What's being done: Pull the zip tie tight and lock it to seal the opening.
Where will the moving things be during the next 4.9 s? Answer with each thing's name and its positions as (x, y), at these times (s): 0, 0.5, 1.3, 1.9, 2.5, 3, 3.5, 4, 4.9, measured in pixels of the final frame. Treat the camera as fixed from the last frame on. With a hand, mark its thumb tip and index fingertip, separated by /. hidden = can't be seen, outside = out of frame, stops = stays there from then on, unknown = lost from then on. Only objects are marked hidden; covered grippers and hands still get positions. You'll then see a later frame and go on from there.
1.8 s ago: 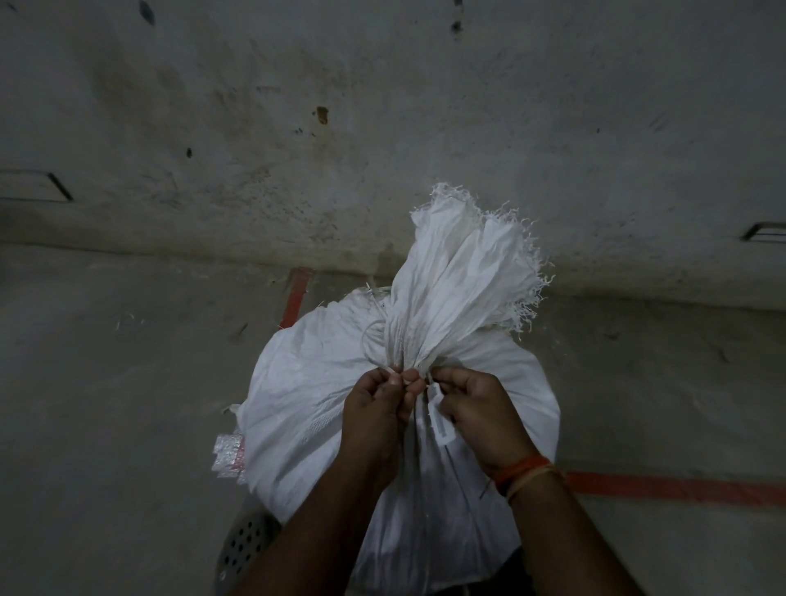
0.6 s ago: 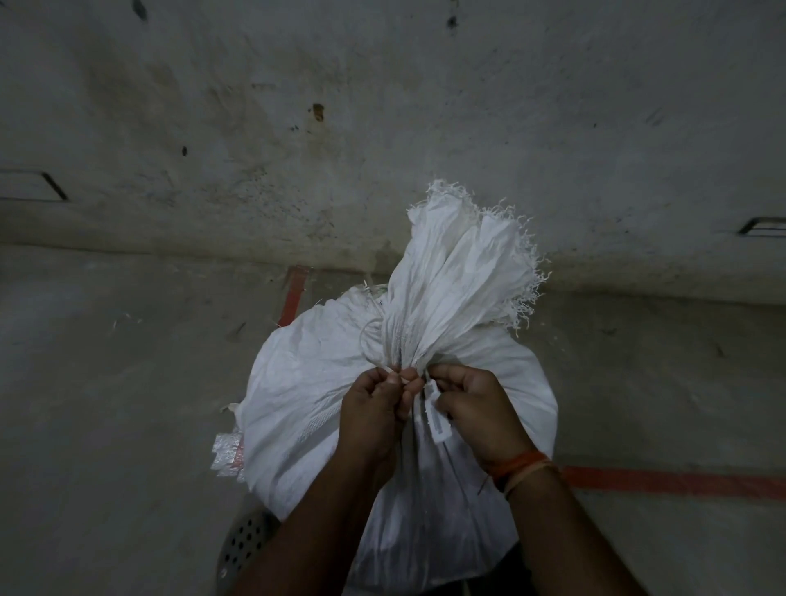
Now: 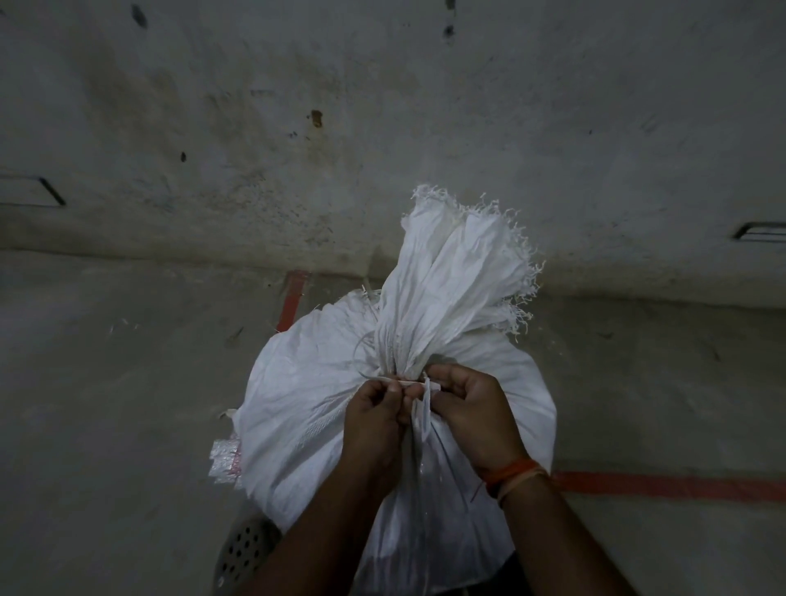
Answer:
white zip tie with tag: (426, 386) (428, 385) (428, 380) (427, 381) (424, 387) (419, 387) (404, 384) (399, 372) (403, 371)
left hand: (398, 382)/(412, 384) (404, 382)/(412, 390) (418, 384)/(409, 380) (404, 374)/(425, 386) (405, 381)/(423, 388) (413, 387)/(415, 388) (393, 384)/(395, 385) (388, 370)/(388, 375) (392, 368)/(393, 370)
right hand: (426, 392)/(417, 373) (429, 393)/(424, 380) (429, 385)/(424, 375) (432, 388)/(427, 374) (441, 393)/(440, 377) (437, 396)/(446, 401) (449, 423)/(432, 403) (458, 418)/(438, 412) (425, 386)/(433, 398)

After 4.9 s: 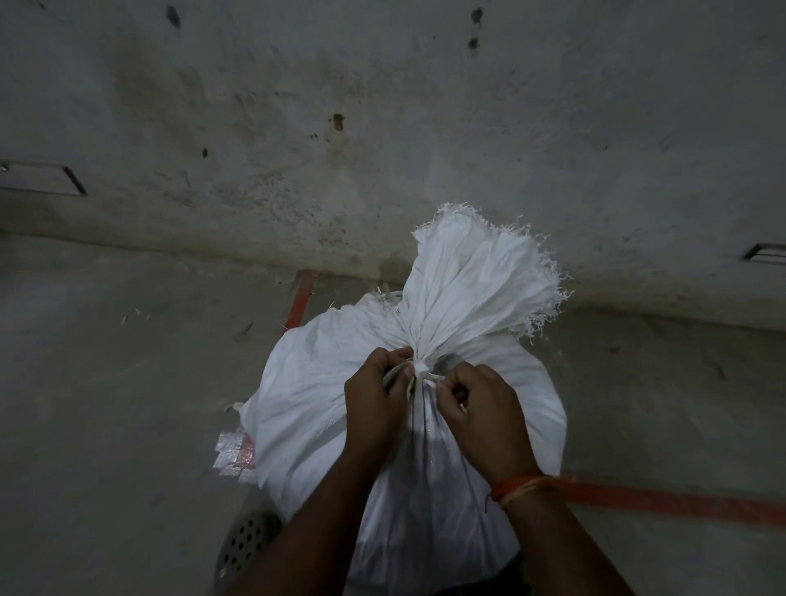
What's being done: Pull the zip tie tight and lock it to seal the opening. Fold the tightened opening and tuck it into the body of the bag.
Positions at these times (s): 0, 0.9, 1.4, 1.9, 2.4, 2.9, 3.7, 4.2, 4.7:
white woven sack: (407, 409) (407, 407) (406, 405) (408, 404) (408, 405) (410, 405) (435, 368) stops
white zip tie with tag: (421, 370) (418, 368) (415, 365) (421, 364) (422, 368) (426, 367) (446, 375) stops
left hand: (408, 367)/(408, 369) (407, 367)/(407, 369) (407, 368)/(404, 373) (410, 366)/(408, 371) (414, 368)/(410, 372) (417, 372)/(413, 373) (489, 219)/(445, 206) (475, 186)/(451, 204) (470, 158)/(464, 183)
right hand: (440, 386)/(448, 399) (426, 384)/(431, 388) (429, 385)/(434, 386) (431, 380)/(427, 360) (424, 379)/(421, 362) (450, 363)/(454, 356) (499, 208)/(469, 219) (498, 204)/(471, 214) (479, 174)/(447, 194)

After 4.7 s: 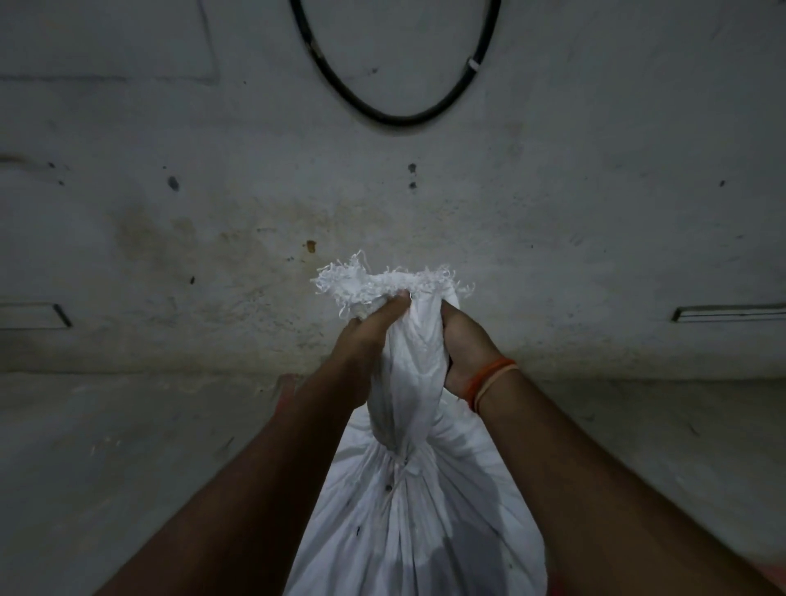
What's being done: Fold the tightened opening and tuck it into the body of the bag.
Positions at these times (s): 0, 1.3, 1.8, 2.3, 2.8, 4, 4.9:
white woven sack: (411, 461) (406, 480) (403, 478) (403, 492) (399, 498) (407, 512) (391, 525)
left hand: (409, 293)/(410, 306) (421, 388)/(403, 345) (415, 377)/(402, 366) (427, 365)/(417, 359) (423, 423)/(394, 357) (405, 362)/(390, 389) (394, 426)/(379, 426)
right hand: (420, 299)/(400, 312) (422, 342)/(403, 334) (428, 330)/(422, 304) (444, 375)/(445, 381) (448, 395)/(444, 391) (428, 443)/(417, 374) (439, 439)/(422, 437)

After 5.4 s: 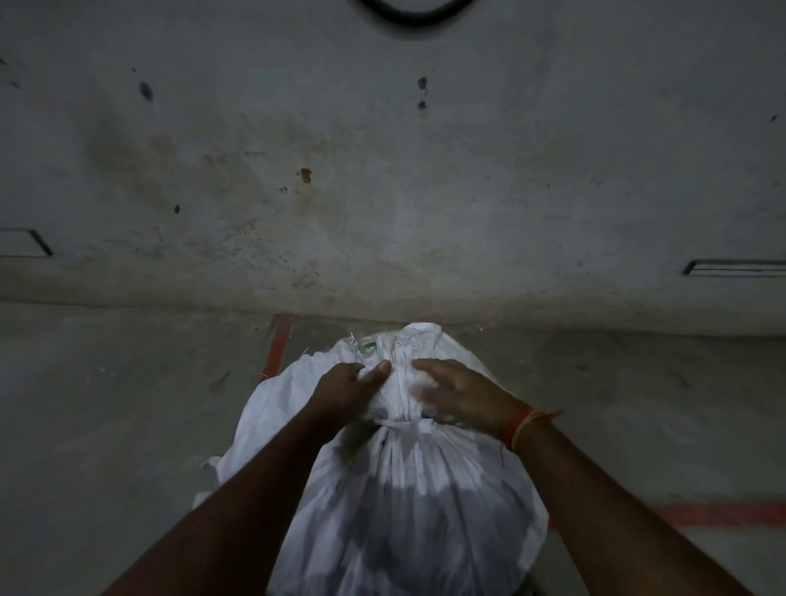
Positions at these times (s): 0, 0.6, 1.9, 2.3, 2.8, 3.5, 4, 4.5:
white woven sack: (387, 465) (384, 465) (386, 448) (380, 396) (430, 36) outside outside outside
white zip tie with tag: (422, 425) (422, 425) (411, 430) (408, 289) hidden hidden hidden hidden
left hand: (388, 358)/(372, 393) (385, 407)/(371, 363) (363, 440)/(364, 412) (352, 360)/(359, 361) outside outside outside outside
right hand: (411, 391)/(413, 360) (403, 418)/(407, 393) (428, 430)/(419, 406) (432, 359)/(424, 359) outside outside outside outside

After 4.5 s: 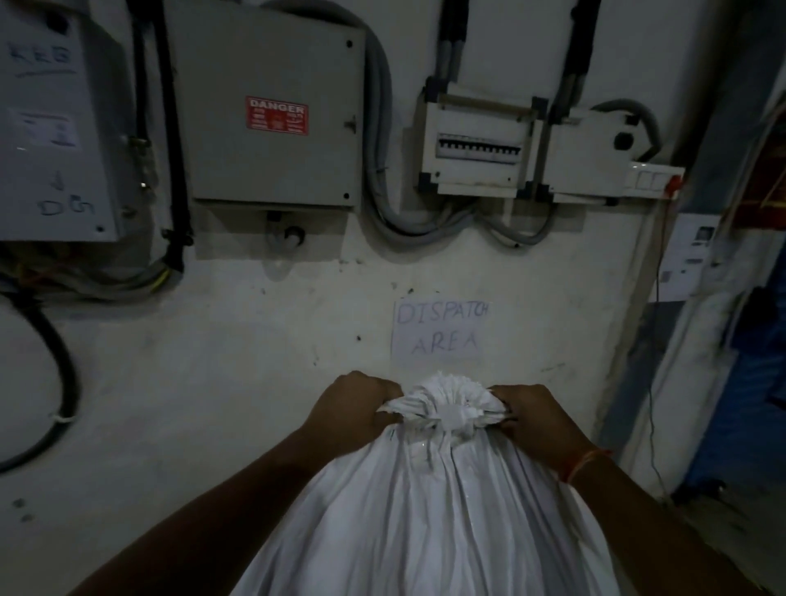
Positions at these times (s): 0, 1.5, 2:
white woven sack: (430, 501) (551, 547) outside
white zip tie with tag: (454, 420) (531, 491) outside
left hand: (402, 411)/(397, 410) (498, 482)/(493, 476) outside
right hand: (495, 423)/(485, 411) (557, 467)/(545, 467) (514, 584)/(504, 572)

